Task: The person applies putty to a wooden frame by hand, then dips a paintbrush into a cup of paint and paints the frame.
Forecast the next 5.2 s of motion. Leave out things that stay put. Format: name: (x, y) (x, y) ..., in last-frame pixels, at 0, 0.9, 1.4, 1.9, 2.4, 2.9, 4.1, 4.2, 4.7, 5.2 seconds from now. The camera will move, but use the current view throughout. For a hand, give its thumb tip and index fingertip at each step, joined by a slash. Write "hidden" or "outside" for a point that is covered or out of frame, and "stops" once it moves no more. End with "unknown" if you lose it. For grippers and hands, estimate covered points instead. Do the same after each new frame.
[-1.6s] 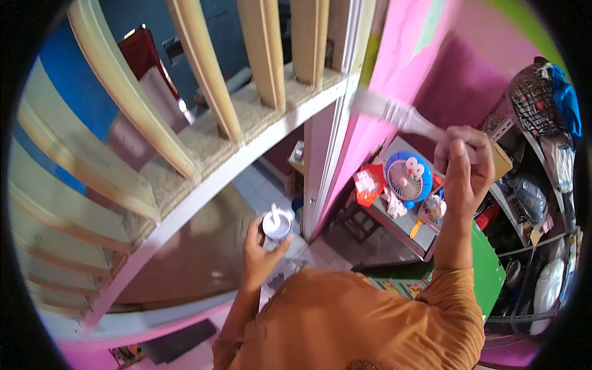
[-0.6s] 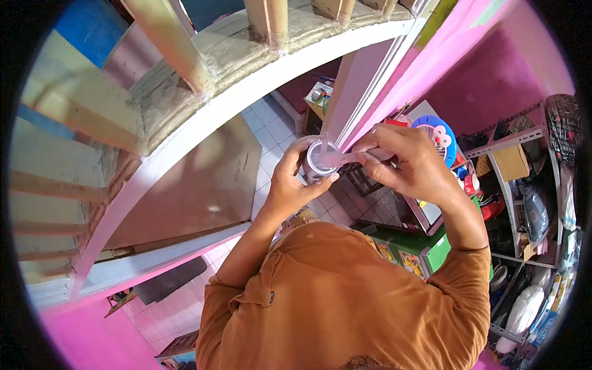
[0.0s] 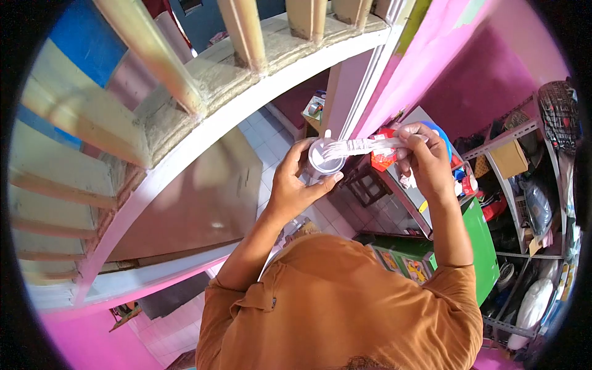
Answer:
white paintbrush: (370, 145) (397, 126) (433, 101) (435, 89) (456, 57) (470, 9) (475, 35) (467, 46) (446, 59) (452, 50)
small paint cup with stirrer: (327, 156) (354, 135) (384, 110) (392, 94) (391, 93) (367, 119) (312, 173) (308, 178) (305, 181) (304, 181)
left hand: (337, 177)/(319, 139) (365, 157)/(350, 117) (400, 128)/(382, 93) (406, 114)/(391, 81) (408, 111)/(390, 78) (382, 136)/(365, 102) unknown
right hand: (404, 133)/(397, 136) (439, 117)/(426, 126) (478, 96)/(462, 107) (481, 86)/(463, 94) (496, 64)/(481, 69) (506, 26)/(490, 28) (496, 48)/(492, 49) (487, 62)/(489, 61) (458, 72)/(462, 66) (465, 64)/(468, 56)

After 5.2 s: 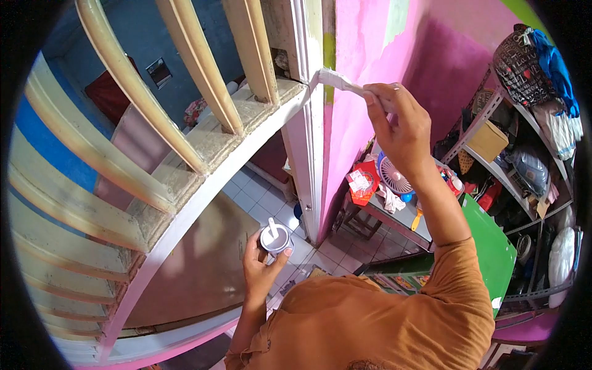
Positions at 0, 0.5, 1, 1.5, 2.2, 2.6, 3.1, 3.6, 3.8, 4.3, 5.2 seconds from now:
white paintbrush: (354, 89) (351, 52) (355, 36) outside outside outside outside outside outside outside outside
right hand: (371, 97)/(371, 87) (369, 60)/(372, 52) (372, 40)/(377, 35) outside unknown

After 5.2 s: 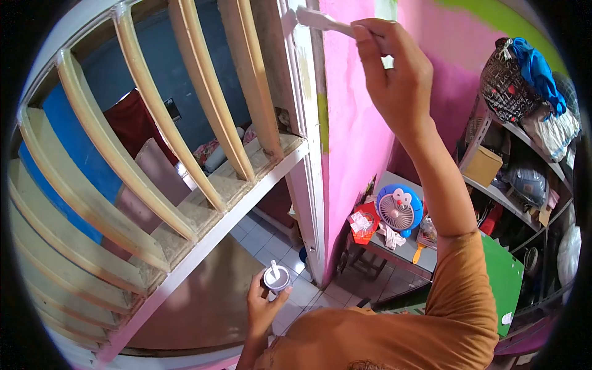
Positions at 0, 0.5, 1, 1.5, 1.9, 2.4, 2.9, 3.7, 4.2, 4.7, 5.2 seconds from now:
white paintbrush: (340, 27) (333, 100) (356, 87) (343, 17) (351, 115) (348, 39) (336, 45) (345, 1) outside outside outside
right hand: (359, 33)/(361, 26) (350, 99)/(353, 93) (382, 75)/(377, 80) (375, 12)/(371, 19) (372, 107)/(369, 112) (371, 34)/(367, 41) (355, 26)/(352, 40) outside outside outside outside

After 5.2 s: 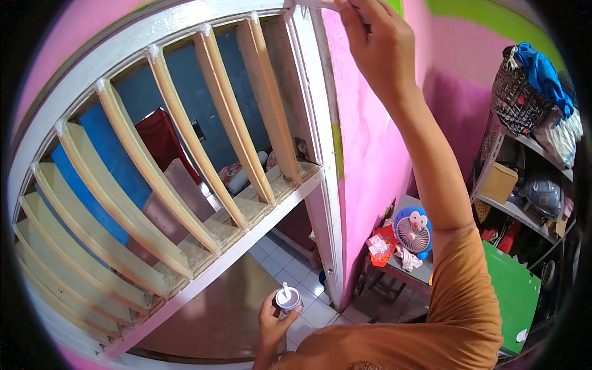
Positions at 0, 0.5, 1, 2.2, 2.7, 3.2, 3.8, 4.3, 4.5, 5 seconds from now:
white paintbrush: (326, 5) (323, 18) (333, 12) (358, 111) (362, 173) (356, 174) (364, 220) (346, 257) (348, 258) (332, 273)
small paint cup with stirrer: (288, 300) (289, 301) (287, 301) (292, 305) (294, 305) (298, 305) (296, 302) (299, 293) (303, 288) (312, 281)
left hand: (301, 308)/(281, 291) (302, 310)/(282, 292) (300, 310)/(281, 293) (306, 312)/(286, 296) (308, 313)/(288, 296) (311, 313)/(291, 296) (309, 310)/(289, 294) (311, 301)/(292, 282) (314, 297)/(297, 279) (321, 292)/(306, 272)
right hand: (341, 5)/outside (344, 10)/(351, 9) (355, 13)/(359, 15) (376, 117)/(377, 116) (375, 179)/(377, 174) (368, 180)/(370, 176) (391, 219)/(384, 217) (372, 250)/(362, 251) (370, 258)/(365, 250) (351, 272)/(348, 265)

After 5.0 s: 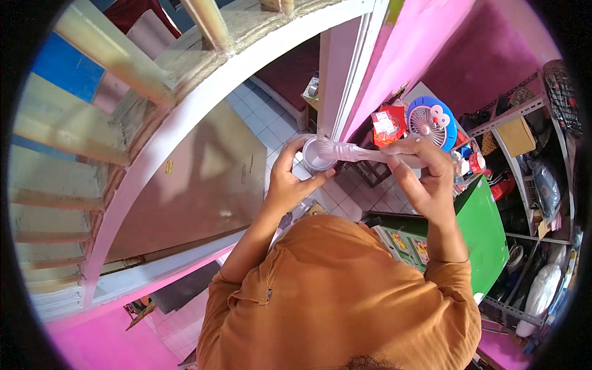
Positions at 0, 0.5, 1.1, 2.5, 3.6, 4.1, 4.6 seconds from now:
white paintbrush: (365, 154) (346, 152) (368, 133) hidden hidden hidden hidden
small paint cup with stirrer: (319, 154) (316, 156) (321, 147) (313, 151) (303, 158) (305, 157) (308, 157)
left hand: (329, 173)/(312, 140) (327, 172)/(311, 139) (331, 164)/(315, 128) (328, 170)/(311, 136) (317, 174)/(299, 141) (322, 174)/(304, 142) (324, 175)/(306, 143)
right hand: (397, 162)/(392, 148) (368, 156)/(364, 144) (406, 127)/(394, 122) unknown

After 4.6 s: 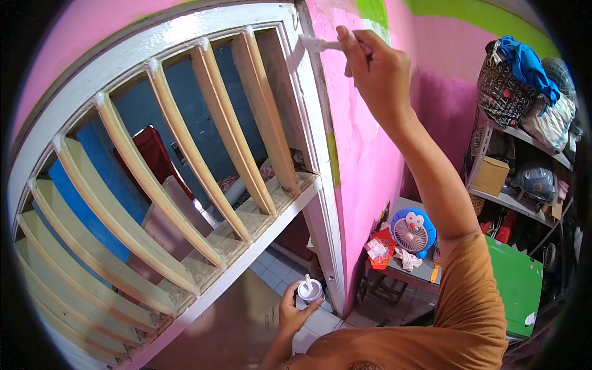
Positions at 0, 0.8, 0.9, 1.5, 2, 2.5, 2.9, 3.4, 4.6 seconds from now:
white paintbrush: (331, 44) (340, 20) (334, 11) (317, 5) (314, 5) (308, 8) (322, 6) (308, 1) (309, 24)
small paint cup with stirrer: (309, 291) (308, 294) (309, 295) (303, 297) (303, 298) (302, 297) (301, 298) stops
left hand: (323, 300)/(306, 283) (321, 302)/(304, 285) (321, 303)/(304, 284) (317, 305)/(299, 287) (316, 306)/(298, 287) stops
right hand: (340, 35)/(345, 48) (352, 12)/(354, 18) outside/(350, 6) outside outside outside/(329, 3) outside outside (318, 1)/(337, 21)

